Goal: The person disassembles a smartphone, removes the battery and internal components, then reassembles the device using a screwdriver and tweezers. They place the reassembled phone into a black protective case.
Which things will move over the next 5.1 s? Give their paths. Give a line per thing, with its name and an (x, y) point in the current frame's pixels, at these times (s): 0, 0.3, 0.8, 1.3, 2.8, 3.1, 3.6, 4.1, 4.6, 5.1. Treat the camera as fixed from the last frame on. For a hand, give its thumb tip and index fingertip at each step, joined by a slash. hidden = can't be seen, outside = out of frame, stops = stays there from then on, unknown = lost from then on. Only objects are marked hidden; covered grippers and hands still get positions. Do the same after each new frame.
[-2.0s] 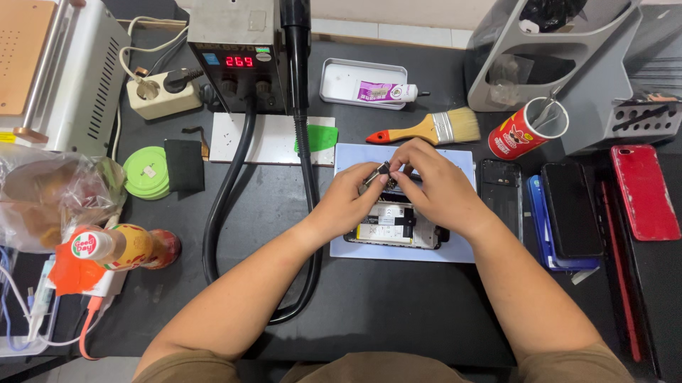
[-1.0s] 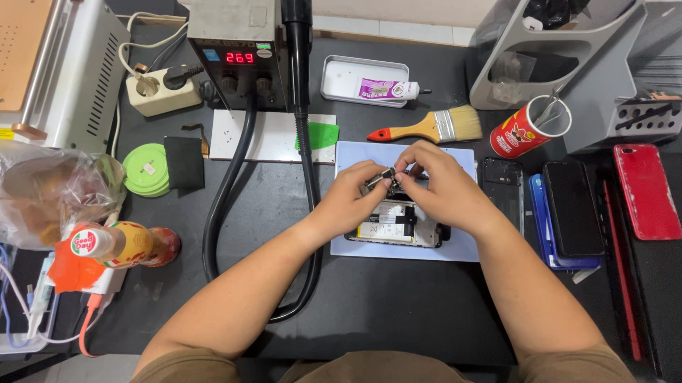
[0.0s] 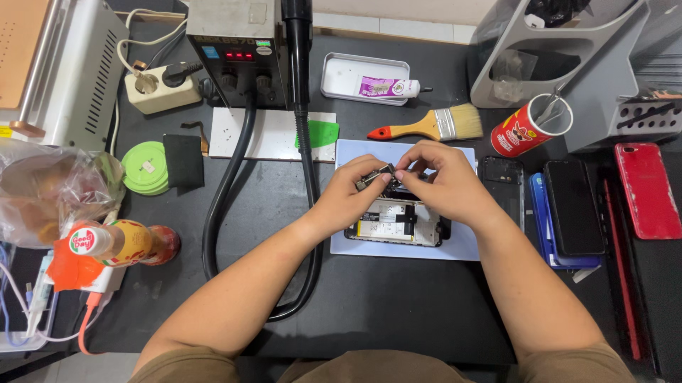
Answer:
small phone motherboard: (380, 177) (380, 177) (378, 172) (377, 174) (379, 181) (382, 179) (388, 172) (385, 166) (376, 157) (363, 152)
left hand: (388, 177)/(390, 175) (390, 179)/(390, 178) (386, 175)/(392, 174) (387, 174)/(393, 171) (392, 185)/(394, 173) (391, 184)/(396, 172) (393, 179)/(397, 164) (386, 169)/(386, 155) (375, 162)/(373, 144) (362, 154)/(360, 139)
right hand: (398, 177)/(401, 172) (398, 177)/(400, 171) (398, 174)/(398, 165) (399, 174)/(396, 167) (399, 176)/(400, 170) (401, 175)/(403, 167) (404, 166)/(404, 163) (420, 148)/(422, 137) (428, 176)/(432, 169) (462, 148)/(467, 145)

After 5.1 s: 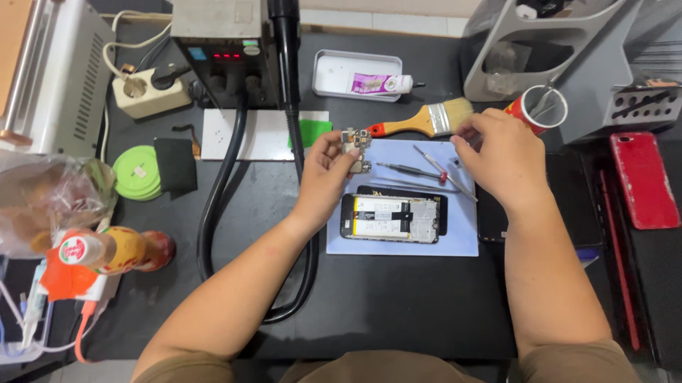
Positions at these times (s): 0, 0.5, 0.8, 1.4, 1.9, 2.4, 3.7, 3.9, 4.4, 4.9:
small phone motherboard: (356, 149) (359, 150) (367, 154) (379, 169) (385, 180) (382, 172) (382, 168) stops
left hand: (355, 151)/(353, 136) (357, 152)/(354, 135) (367, 158)/(358, 139) (381, 174)/(381, 149) (381, 168)/(376, 161) (372, 161)/(373, 143) (374, 165)/(380, 153) stops
right hand: (455, 142)/(461, 139) (465, 164)/(465, 157) (451, 157)/(451, 153) (391, 164)/(395, 159) (387, 173)/(394, 158) (386, 174)/(385, 163) stops

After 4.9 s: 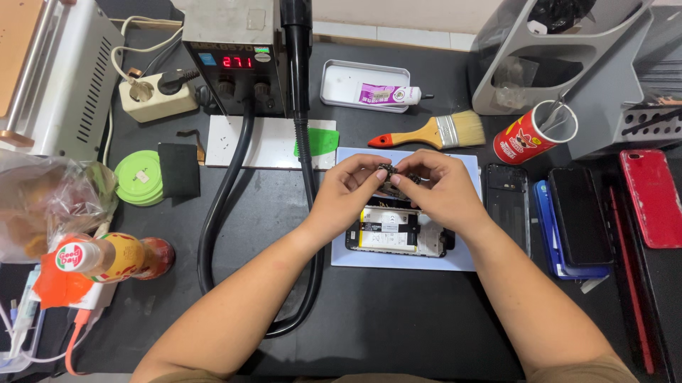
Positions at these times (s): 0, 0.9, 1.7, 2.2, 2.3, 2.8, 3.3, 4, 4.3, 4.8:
small phone motherboard: (390, 178) (389, 171) (413, 148) (413, 149) (418, 143) (443, 119) (401, 144) (386, 152) (387, 153) (390, 157)
open smartphone chassis with battery: (394, 232) (394, 232) (398, 229) (397, 230) (398, 227) (375, 187) (378, 188) stops
left hand: (383, 175)/(390, 164) (386, 181)/(388, 153) (405, 253)/(405, 196) (402, 257)/(405, 204) (404, 251)/(405, 199) (391, 184)/(383, 156) (378, 170)/(385, 155) (389, 184)/(383, 154) (390, 184)/(383, 154) (374, 164)/(387, 156)
right hand: (394, 181)/(396, 174) (397, 173)/(398, 166) (426, 150)/(425, 141) (425, 152)/(424, 142) (432, 146)/(432, 136) (452, 137)/(469, 113) (415, 155)/(423, 131) (404, 163)/(409, 140) (403, 163)/(410, 140) (401, 166)/(418, 136)

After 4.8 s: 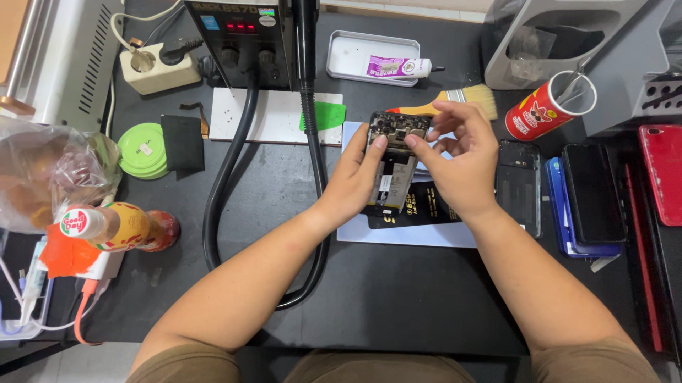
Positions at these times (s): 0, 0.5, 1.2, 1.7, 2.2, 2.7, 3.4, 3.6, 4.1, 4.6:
small phone motherboard: (400, 131) (395, 131) (398, 139) (383, 121) (388, 121) (380, 110) (433, 67) (429, 71) (455, 112) (453, 198)
open smartphone chassis with battery: (391, 165) (388, 168) (389, 174) (389, 160) (393, 162) (388, 144) (432, 112) (415, 114) (425, 139) (420, 204)
left hand: (382, 138)/(396, 130) (374, 130)/(397, 128) (381, 135)/(401, 135) (363, 126)/(381, 131) (371, 130)/(390, 126) (362, 125)/(380, 114) (375, 136)/(378, 113) (376, 135)/(375, 108) (422, 187)/(388, 126) (416, 233)/(420, 165)
right hand: (411, 141)/(430, 108) (428, 129)/(420, 123) (420, 134)/(415, 130) (420, 131)/(412, 126) (416, 133)/(412, 128) (407, 140)/(403, 129) (454, 110)/(448, 96) (439, 118)/(439, 106) (430, 156)/(474, 96) (481, 184)/(514, 156)

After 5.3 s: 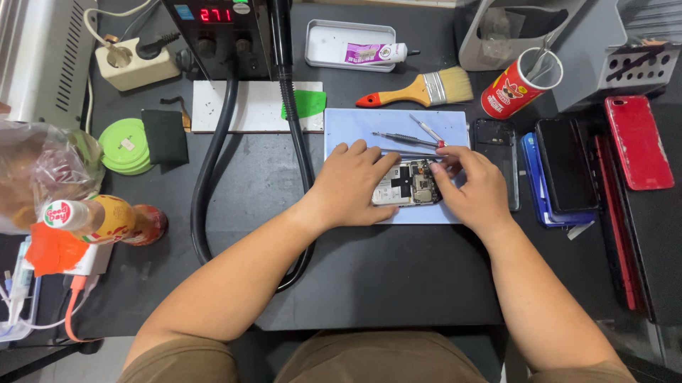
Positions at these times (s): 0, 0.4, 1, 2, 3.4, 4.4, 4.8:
small phone motherboard: (423, 182) (421, 182) (421, 180) (413, 173) (409, 147) hidden hidden
black plastic motherboard cover: (493, 134) (493, 134) (493, 134) (491, 137) (524, 116) (406, 135) (405, 140)
left hand: (391, 210)/(393, 158) (391, 212)/(389, 163) (390, 209)/(390, 160) (391, 210)/(389, 158) (401, 198)/(391, 142) (388, 156)/(395, 137) (382, 146)/(395, 137)
right hand: (433, 168)/(439, 153) (431, 172)/(435, 156) (428, 173)/(434, 155) (485, 149)/(491, 130) (527, 121)/(546, 105) (420, 152)/(428, 127) (419, 154)/(423, 131)

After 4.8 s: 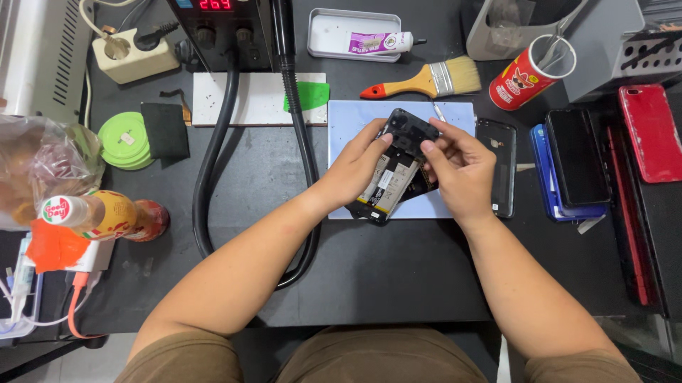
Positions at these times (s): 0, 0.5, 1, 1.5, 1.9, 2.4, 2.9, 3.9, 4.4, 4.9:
open smartphone chassis with battery: (393, 167) (395, 166) (392, 170) (390, 178) (385, 185) (392, 189) (392, 193) (392, 197) (391, 165) (392, 173)
black plastic motherboard cover: (410, 132) (412, 132) (411, 140) (413, 145) (409, 150) (414, 157) (417, 168) (417, 174) (403, 124) (403, 135)
left hand: (387, 138)/(400, 129) (388, 134)/(400, 129) (391, 134)/(400, 138) (394, 138)/(402, 147) (392, 135)/(400, 152) (406, 161)/(410, 159) (413, 173)/(418, 163) (417, 177)/(420, 162) (391, 136)/(393, 113) (396, 150)/(405, 119)
right hand: (425, 146)/(429, 122) (425, 145)/(430, 122) (422, 147)/(428, 129) (427, 142)/(423, 144) (423, 146)/(421, 151) (424, 145)/(416, 142) (424, 151)/(416, 150) (421, 156)/(421, 156) (421, 151)/(435, 117) (418, 154)/(431, 123)

